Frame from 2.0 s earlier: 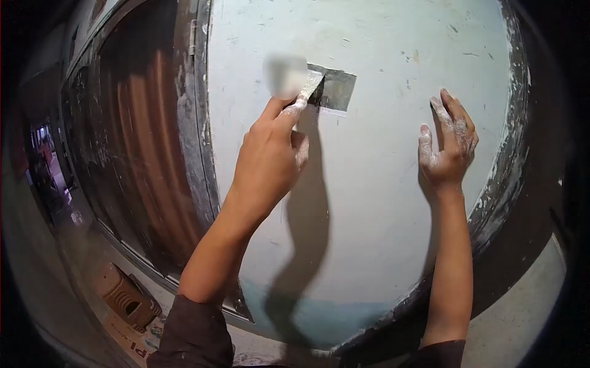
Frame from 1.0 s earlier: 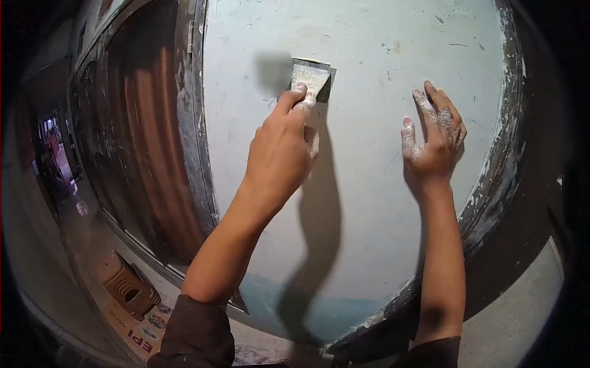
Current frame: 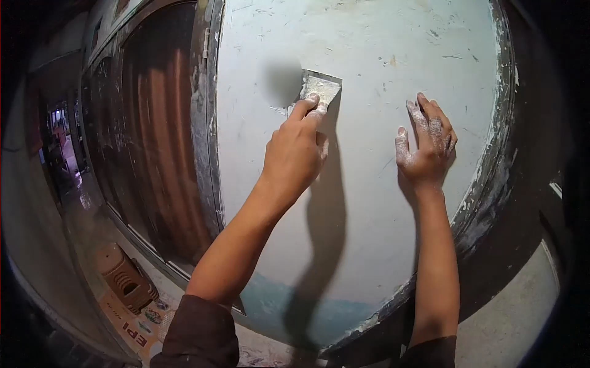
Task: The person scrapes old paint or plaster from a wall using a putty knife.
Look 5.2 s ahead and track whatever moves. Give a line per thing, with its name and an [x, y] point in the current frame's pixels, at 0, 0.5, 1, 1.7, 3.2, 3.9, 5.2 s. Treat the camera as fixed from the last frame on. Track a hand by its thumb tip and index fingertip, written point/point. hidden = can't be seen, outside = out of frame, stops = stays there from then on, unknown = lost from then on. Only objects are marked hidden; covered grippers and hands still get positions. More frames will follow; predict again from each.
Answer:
putty knife with yellow handle: [316, 100] [319, 99] [325, 98] [331, 99] [381, 128] [351, 123] [353, 120]
left hand: [314, 136]/[318, 117] [315, 134]/[321, 112] [320, 130]/[327, 105] [326, 134]/[332, 111] [350, 119]/[356, 122] [262, 109]/[263, 85] [261, 110]/[264, 85]

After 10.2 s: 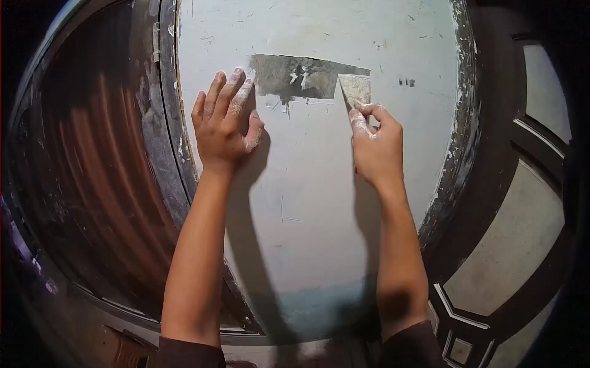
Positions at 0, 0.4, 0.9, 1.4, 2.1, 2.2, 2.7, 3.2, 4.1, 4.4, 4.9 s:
right hand: [353, 116]/[353, 118] [352, 115]/[351, 120] [354, 119]/[353, 123] [351, 113]/[350, 114] [348, 123]/[348, 122] [347, 122]/[346, 121] [348, 124]/[347, 124] [352, 122]/[352, 118] [358, 114]/[358, 112] [365, 123]/[364, 119] [366, 121]/[363, 113]

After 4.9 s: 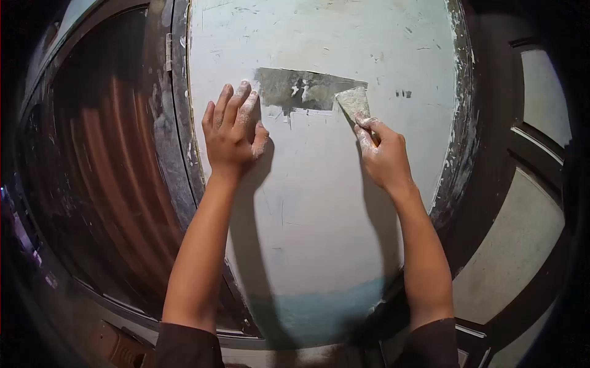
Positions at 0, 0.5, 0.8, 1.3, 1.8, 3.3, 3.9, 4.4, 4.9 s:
putty knife with yellow handle: [360, 116] [360, 114] [363, 120] [362, 121] [363, 124] [355, 123] [360, 131] [366, 129] [370, 125]
right hand: [362, 131]/[361, 123] [362, 130]/[360, 121] [365, 133]/[363, 124] [363, 138]/[361, 129] [363, 137]/[360, 126] [356, 137]/[355, 128] [357, 144]/[359, 136] [363, 142]/[363, 137] [368, 138]/[367, 131]

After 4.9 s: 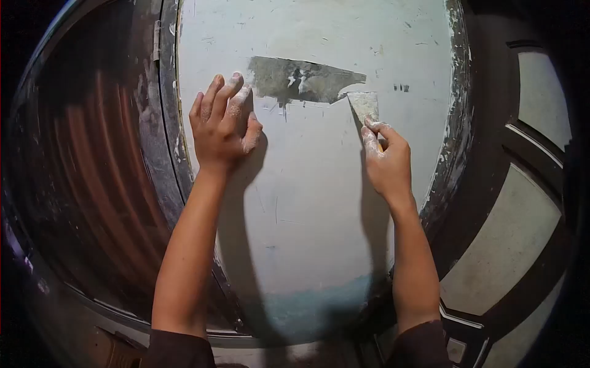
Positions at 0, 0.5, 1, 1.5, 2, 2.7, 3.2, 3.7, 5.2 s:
putty knife with yellow handle: [369, 119] [369, 116] [365, 113] [367, 113] [364, 112] [364, 121] [360, 118] [370, 116] [379, 110]
right hand: [367, 132]/[365, 125] [366, 129]/[366, 125] [364, 128]/[362, 122] [362, 131]/[363, 125] [361, 129]/[362, 124] [362, 134]/[363, 125] [359, 132]/[358, 125] [368, 131]/[372, 113] [375, 123]/[376, 117]

